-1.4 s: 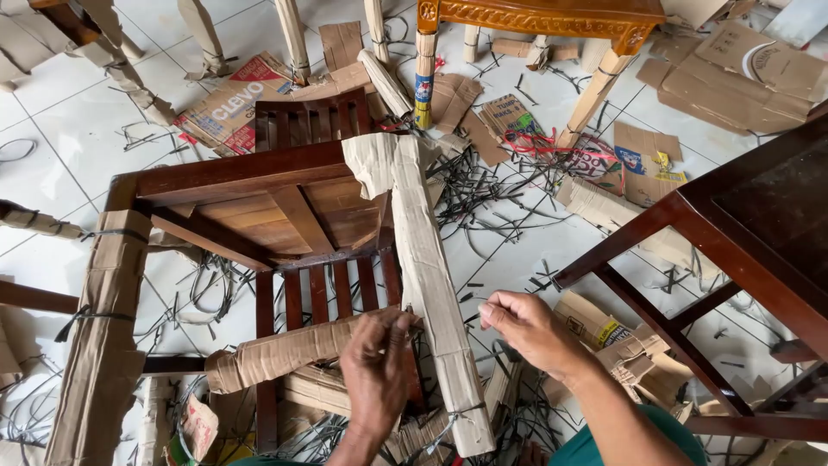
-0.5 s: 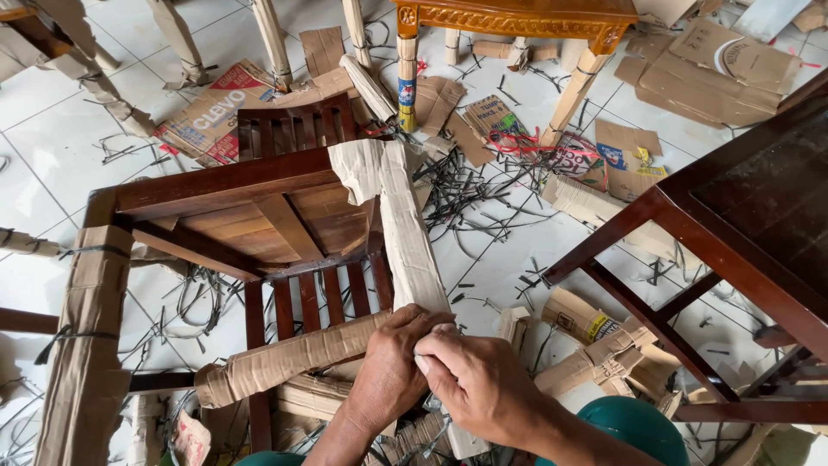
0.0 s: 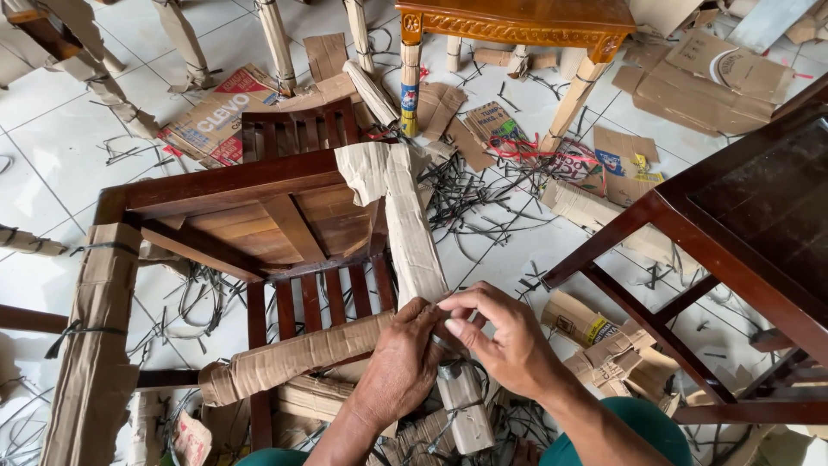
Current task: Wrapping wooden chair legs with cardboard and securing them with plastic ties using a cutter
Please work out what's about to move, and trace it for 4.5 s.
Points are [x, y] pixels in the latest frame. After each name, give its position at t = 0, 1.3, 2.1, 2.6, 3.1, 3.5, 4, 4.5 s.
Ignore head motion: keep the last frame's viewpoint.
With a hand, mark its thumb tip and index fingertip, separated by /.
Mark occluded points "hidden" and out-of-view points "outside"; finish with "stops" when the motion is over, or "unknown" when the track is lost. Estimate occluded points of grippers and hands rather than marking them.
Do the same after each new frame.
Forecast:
black plastic tie: [458, 361] [464, 352] [499, 353] [460, 324] [446, 320] [448, 324] [441, 333] [427, 329]
left hand: [444, 331]/[456, 309] [430, 312]/[447, 296] [419, 310]/[433, 289] [424, 312]/[434, 296] [427, 320]/[431, 304] [440, 325]/[438, 311] [411, 319]/[418, 317] [415, 325]/[416, 332]
right hand: [452, 325]/[443, 309] [463, 309]/[449, 283] [593, 389]/[589, 403] [468, 301]/[449, 277] [440, 306]/[437, 310] [438, 305]/[431, 307] [460, 296]/[458, 306] [433, 305]/[444, 327]

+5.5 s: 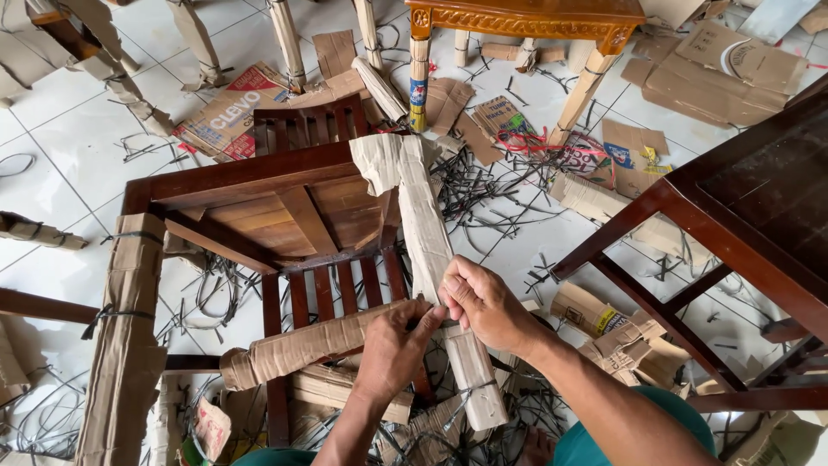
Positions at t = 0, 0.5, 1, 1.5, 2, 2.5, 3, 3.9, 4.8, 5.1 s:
black plastic tie: [446, 324] [448, 343] [441, 323] [439, 306] stops
left hand: [441, 312]/[442, 324] [421, 325]/[416, 338] [434, 324]/[444, 331] [432, 308]/[441, 320] [433, 308]/[430, 310] [429, 315]/[430, 298] [427, 309]/[426, 307] [424, 308]/[427, 299] [425, 304]/[429, 302] [423, 305]/[418, 291]
right hand: [446, 278]/[450, 299] [471, 273]/[459, 291] [440, 306]/[448, 318] [452, 309]/[447, 312] [444, 305]/[452, 310] [451, 304]/[451, 306] [449, 302]/[453, 308] [453, 304]/[452, 308] [448, 299]/[454, 306] [447, 298]/[451, 304]

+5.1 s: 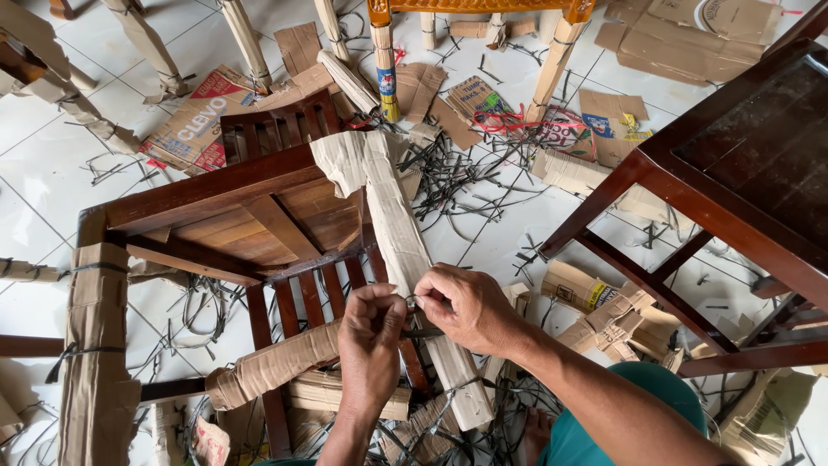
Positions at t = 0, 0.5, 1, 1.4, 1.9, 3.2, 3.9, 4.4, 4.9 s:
black plastic tie: [414, 308] [410, 314] [419, 315] [421, 310] [422, 327] [433, 321] [442, 307] [436, 304] [427, 301]
red utility cutter: hidden hidden hidden hidden outside outside [579, 373] [553, 352] [522, 337]
left hand: [401, 307]/[395, 293] [403, 307]/[386, 287] [410, 316]/[389, 290] [383, 338]/[402, 324] [388, 338]/[396, 336] [437, 338]/[414, 289] [420, 303]/[417, 303] [419, 301]/[421, 310] [404, 298]/[386, 282]
right hand: [424, 297]/[428, 304] [411, 306]/[414, 304] [432, 292]/[433, 301] [458, 284]/[456, 298] [474, 272]/[475, 269] outside [566, 391]/[550, 351] [544, 364]/[539, 354] [530, 351]/[511, 320]

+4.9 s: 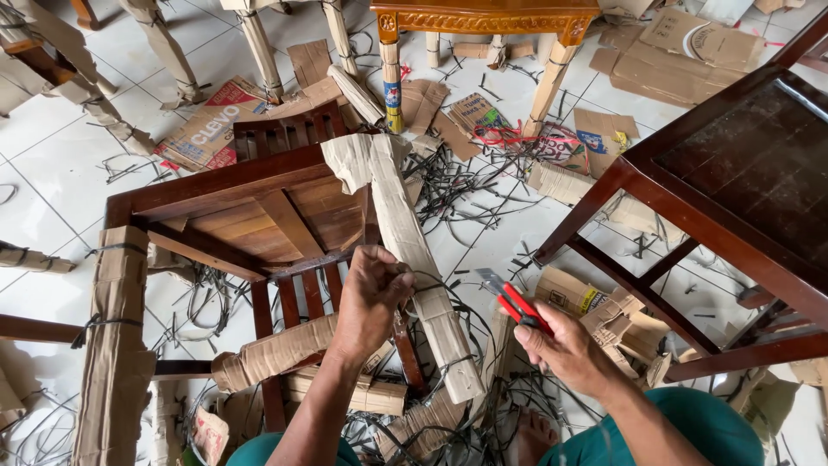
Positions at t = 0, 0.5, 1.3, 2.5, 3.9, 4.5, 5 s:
black plastic tie: [428, 285] [421, 282] [402, 272] [431, 278] stops
red utility cutter: [514, 303] [454, 316] [458, 290] [491, 325] [494, 420] stops
long black plastic tie strands: hidden hidden hidden hidden hidden [510, 320] [531, 247]
left hand: [408, 281]/[392, 265] [397, 284]/[388, 270] [373, 284]/[362, 276] [420, 222]/[408, 217] [406, 214]/[401, 240] [403, 213]/[383, 233] [409, 209]/[388, 228]
right hand: [523, 334]/[506, 308] [478, 342]/[467, 297] [481, 313]/[478, 270] [474, 335]/[474, 345] [425, 254]/[423, 270] [503, 311]/[504, 314] [538, 213]/[535, 211]

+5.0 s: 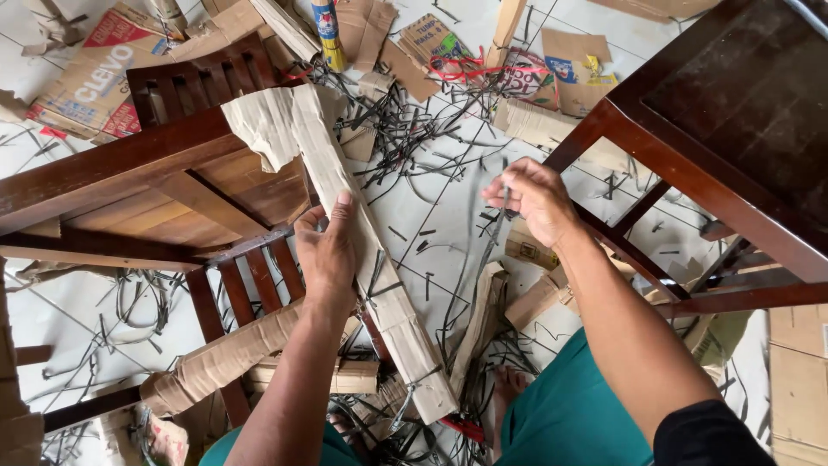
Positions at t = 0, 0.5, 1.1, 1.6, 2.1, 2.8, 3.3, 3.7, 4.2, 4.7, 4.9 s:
long black plastic tie strands: [497, 217] [501, 151] [430, 219] [378, 188] [416, 228] [476, 197] [444, 213] [380, 209] [354, 196] stops
left hand: [345, 191]/[326, 210] [350, 190]/[320, 207] [344, 186]/[380, 189] [180, 194]/[226, 179] [443, 241]/[432, 228] [407, 261]/[419, 266] [293, 219]/[316, 234] [333, 224]/[349, 236] [330, 206]/[345, 212] [368, 214]/[373, 210] [366, 217]/[370, 210]
right hand: [503, 177]/[500, 174] [532, 169]/[520, 162] [496, 230]/[485, 240] [537, 190]/[525, 200] [503, 225]/[485, 233] [571, 158]/[558, 158] [552, 164]/[576, 119] [429, 214]/[420, 230] [386, 204]/[381, 207] [369, 207]/[353, 197] [382, 202]/[353, 197]

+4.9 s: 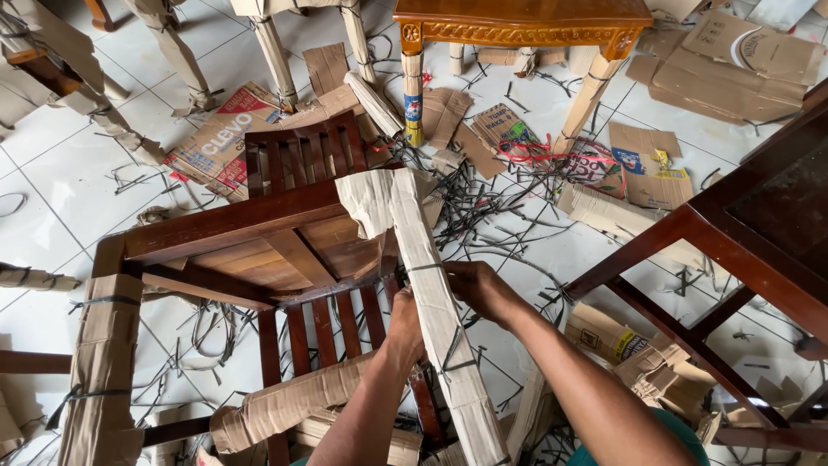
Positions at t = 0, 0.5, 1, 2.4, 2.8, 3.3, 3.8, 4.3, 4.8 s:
long black plastic tie strands: [424, 267] [422, 265] [439, 255] [438, 253] [430, 251] [439, 251] [440, 256] [440, 258] [439, 263]
left hand: [430, 285]/[435, 280] [423, 292]/[426, 282] [435, 258]/[437, 245] [427, 244]/[440, 254] [417, 236]/[430, 243] [438, 256]/[450, 256] [432, 269]/[439, 260] [433, 266]/[438, 259] [428, 264]/[434, 254]
right hand: [450, 275]/[422, 266] [468, 275]/[430, 283] [463, 262]/[456, 275] [442, 273]/[443, 254] [437, 261]/[435, 260] [444, 251]/[444, 251] [448, 252]/[456, 249] [446, 254]/[444, 250] [449, 264]/[441, 260]

